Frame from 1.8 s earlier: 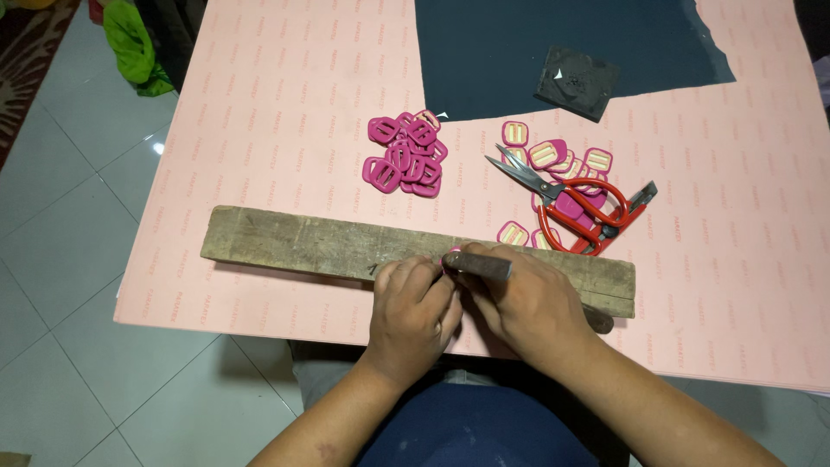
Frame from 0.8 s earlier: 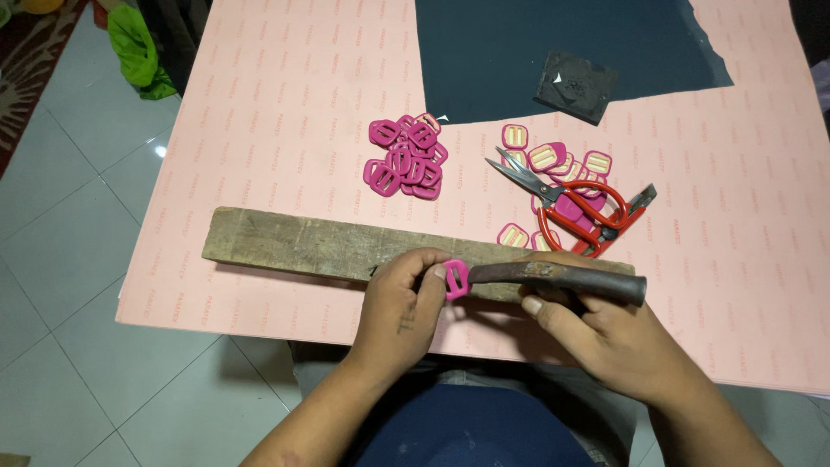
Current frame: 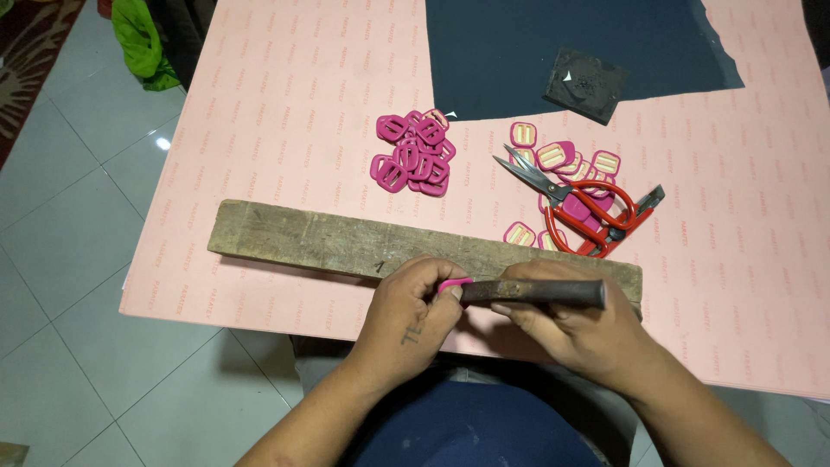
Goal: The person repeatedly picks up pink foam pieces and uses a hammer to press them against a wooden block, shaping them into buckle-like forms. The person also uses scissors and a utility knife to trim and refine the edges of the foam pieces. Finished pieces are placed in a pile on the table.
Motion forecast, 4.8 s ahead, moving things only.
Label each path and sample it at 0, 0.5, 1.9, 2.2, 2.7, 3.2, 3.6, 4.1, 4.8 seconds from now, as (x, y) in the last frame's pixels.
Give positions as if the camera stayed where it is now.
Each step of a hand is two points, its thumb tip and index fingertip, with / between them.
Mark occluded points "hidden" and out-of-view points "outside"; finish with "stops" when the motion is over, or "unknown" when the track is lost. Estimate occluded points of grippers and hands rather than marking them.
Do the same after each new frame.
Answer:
hammer with wooden handle: (529, 292) (501, 344) (498, 345) (510, 344) (513, 354) (534, 248) (510, 274) (517, 279) (510, 277)
pink slotted buckle: (454, 284) (454, 279) (466, 304) (461, 288) (460, 276) (460, 268) (463, 264) stops
left hand: (455, 296)/(461, 284) (444, 275)/(451, 264) (450, 297)/(460, 296) (441, 288)/(451, 284) (440, 282)/(447, 272) (448, 291)/(449, 279) (453, 289)/(455, 263) (455, 286)/(458, 262) (458, 283)/(454, 251)
right hand: (506, 314)/(509, 286) (489, 339)/(486, 308) (489, 337)/(483, 307) (491, 350)/(496, 323) (504, 351)/(501, 320) (507, 281)/(513, 256) (490, 298)/(490, 261) (509, 302)/(508, 266) (499, 306)/(492, 269)

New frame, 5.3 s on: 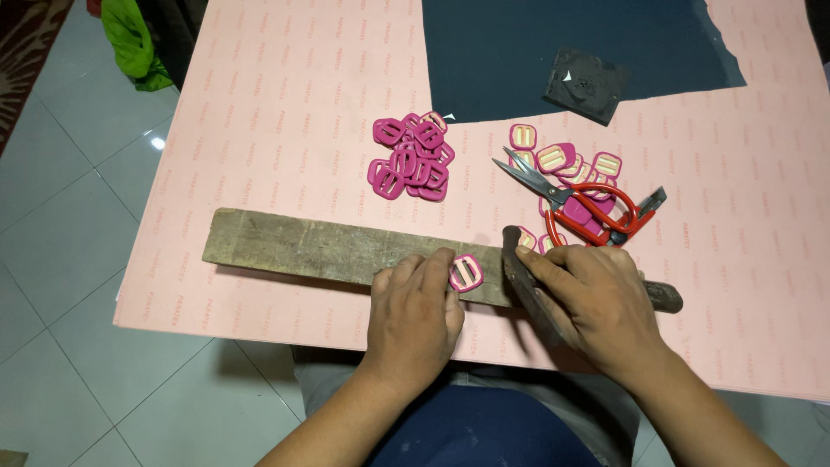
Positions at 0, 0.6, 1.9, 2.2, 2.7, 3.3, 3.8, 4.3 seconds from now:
red-handled scissors: (565, 198) (565, 198) (565, 198) (565, 198) (565, 198) (563, 191) (474, 163) (430, 190)
pink slotted buckle: (466, 272) (454, 251) (411, 155) stops
pink covered buckle piece: (550, 158) (550, 158) (549, 159) (557, 152) (487, 208) (466, 201) (405, 171) (341, 135)
left hand: (456, 294)/(449, 250) (440, 256)/(450, 244) (499, 238)/(497, 218) (501, 238)/(498, 216) (482, 221)/(483, 176) (457, 204)/(460, 180) (396, 182)/(394, 165) (336, 143)/(333, 134)
right hand: (532, 295)/(521, 253) (523, 299)/(520, 261) (546, 178)/(559, 149) (544, 176)/(554, 141) (504, 214)/(498, 189) (557, 233)/(586, 202) (454, 196)/(465, 159) (433, 215)/(431, 209)

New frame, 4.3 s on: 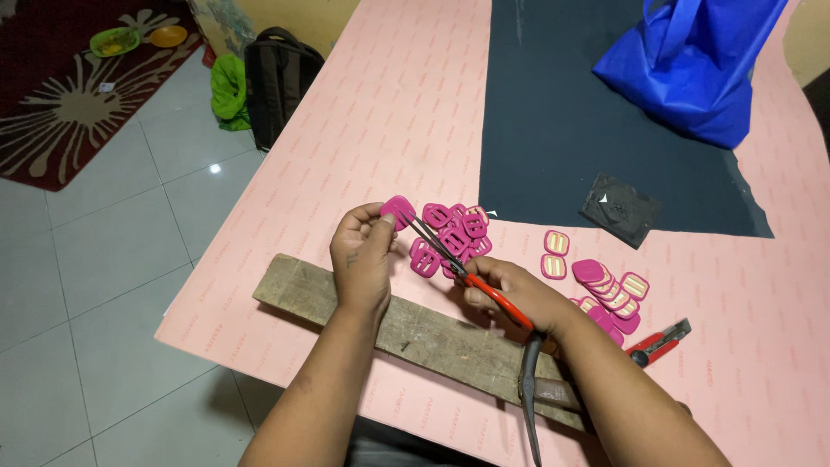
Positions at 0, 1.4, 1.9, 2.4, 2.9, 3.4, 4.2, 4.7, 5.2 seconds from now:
pink covered buckle piece: (397, 211) (410, 217) (414, 219) (414, 219) (402, 217) (412, 222) (414, 228) (406, 214) (414, 222)
left hand: (389, 215)/(387, 207) (396, 219)/(399, 213) (401, 221)/(406, 219) (403, 221)/(407, 221) (394, 217)/(397, 214) (399, 218)/(405, 211) (399, 221)/(407, 215) (401, 224)/(394, 208) (395, 213)/(408, 220)
right hand: (461, 296)/(459, 289) (466, 301)/(474, 305) (468, 296)/(474, 305) (468, 299)/(472, 304) (470, 299)/(473, 302) (476, 291)/(474, 304) (471, 299)/(479, 308) (477, 301)/(485, 294) (472, 308)/(488, 283)

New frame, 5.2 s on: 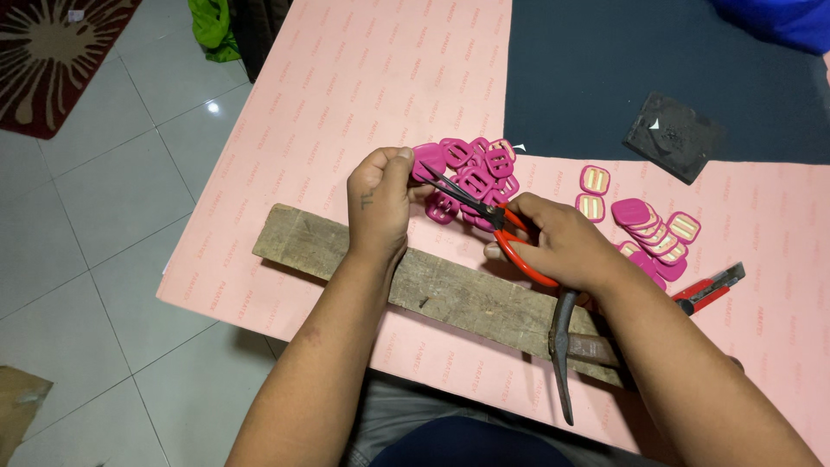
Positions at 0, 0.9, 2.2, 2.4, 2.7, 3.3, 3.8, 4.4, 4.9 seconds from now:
right hand: (493, 254)/(510, 227) (494, 253)/(516, 229) (494, 249)/(514, 221) (495, 248)/(513, 222) (494, 253)/(513, 233) (492, 248)/(503, 238) (492, 247)/(507, 246) (492, 250)/(510, 227) (495, 253)/(514, 226)

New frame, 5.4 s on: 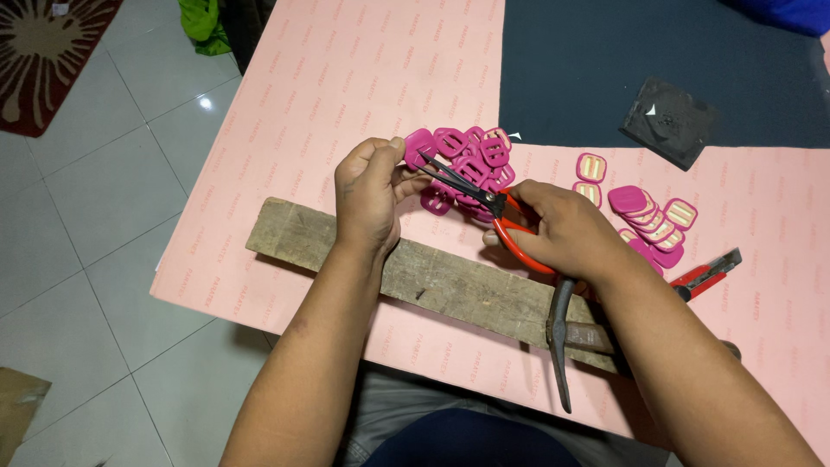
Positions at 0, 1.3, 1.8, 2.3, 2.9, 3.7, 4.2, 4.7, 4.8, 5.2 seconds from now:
hammer with wooden handle: (578, 335) (578, 335) (578, 335) (578, 335) (578, 335) (578, 335) (578, 286) (592, 264) (603, 255) (565, 262)
red-handled scissors: (497, 205) (500, 205) (696, 159) (727, 187) stops
pink covered buckle piece: (420, 148) (425, 147) (418, 145) (533, 271) (528, 273) (525, 280) (532, 234) (504, 217) (496, 206) (504, 208)
long wooden block: (441, 283) (441, 283) (441, 283) (441, 283) (441, 283) (448, 286) (459, 258) (467, 255) stops
bunch of pink and cream buckle pieces: (650, 226) (650, 226) (650, 226) (650, 226) (650, 226) (674, 170) (673, 187) stops
pink-rimmed cream buckle piece: hidden hidden (566, 274) (566, 274) (605, 246) hidden hidden hidden hidden hidden
pink-rimmed cream buckle piece: (591, 167) (591, 167) (591, 167) (591, 167) (591, 167) (600, 155) (609, 142) stops
left hand: (396, 141)/(405, 153) (400, 138)/(412, 153) (402, 135)/(413, 145) (525, 271)/(519, 264) (521, 280)/(513, 277) (520, 288)/(514, 273) (530, 243)/(519, 241) (495, 215)/(499, 201) (487, 214)/(490, 183) (488, 206)/(494, 208)
right hand: (496, 238)/(510, 211) (494, 234)/(532, 222) (678, 187)/(714, 177) (601, 269)/(578, 227) (610, 251)/(608, 235) (574, 222)/(565, 183) (585, 268)/(587, 244) (592, 286)/(604, 260) (593, 281)/(612, 256) (532, 263)/(546, 242)

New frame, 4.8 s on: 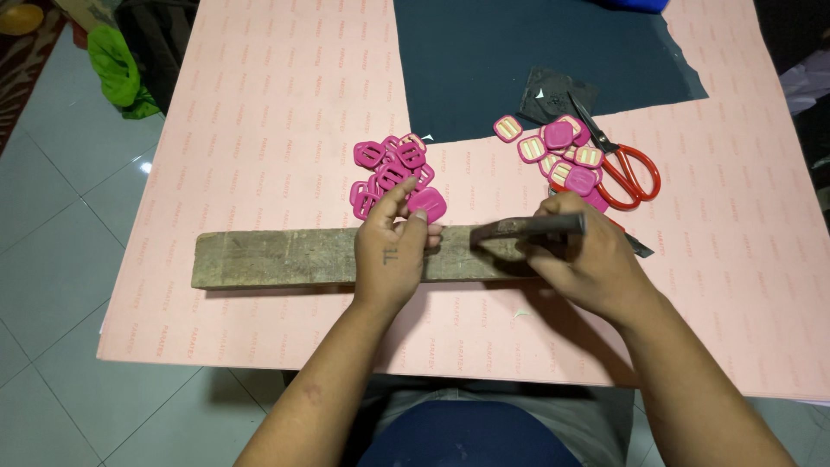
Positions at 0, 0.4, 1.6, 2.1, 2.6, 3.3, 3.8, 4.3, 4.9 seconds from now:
hammer with wooden handle: (527, 228) (489, 240) (485, 246) (495, 278) (494, 286) (494, 285) (488, 286) (495, 275) (535, 220)
pink covered buckle piece: (427, 205) (434, 206) (437, 213) (438, 219) (453, 235) (451, 229) (453, 233) (448, 240) (454, 253)
left hand: (419, 213)/(417, 186) (419, 206)/(426, 207) (423, 212)/(429, 213) (429, 224)/(425, 208) (432, 233)/(437, 220) (437, 230)/(439, 219) (443, 238)/(446, 232) (432, 237)/(438, 231) (453, 278)/(460, 268)
right hand: (524, 253)/(534, 227) (462, 248)/(470, 226) (437, 242)/(475, 236) (464, 272)/(490, 261) (463, 281)/(484, 266) (465, 282)/(490, 270) (468, 286)/(486, 272) (456, 280)/(487, 263) (524, 245)/(535, 227)

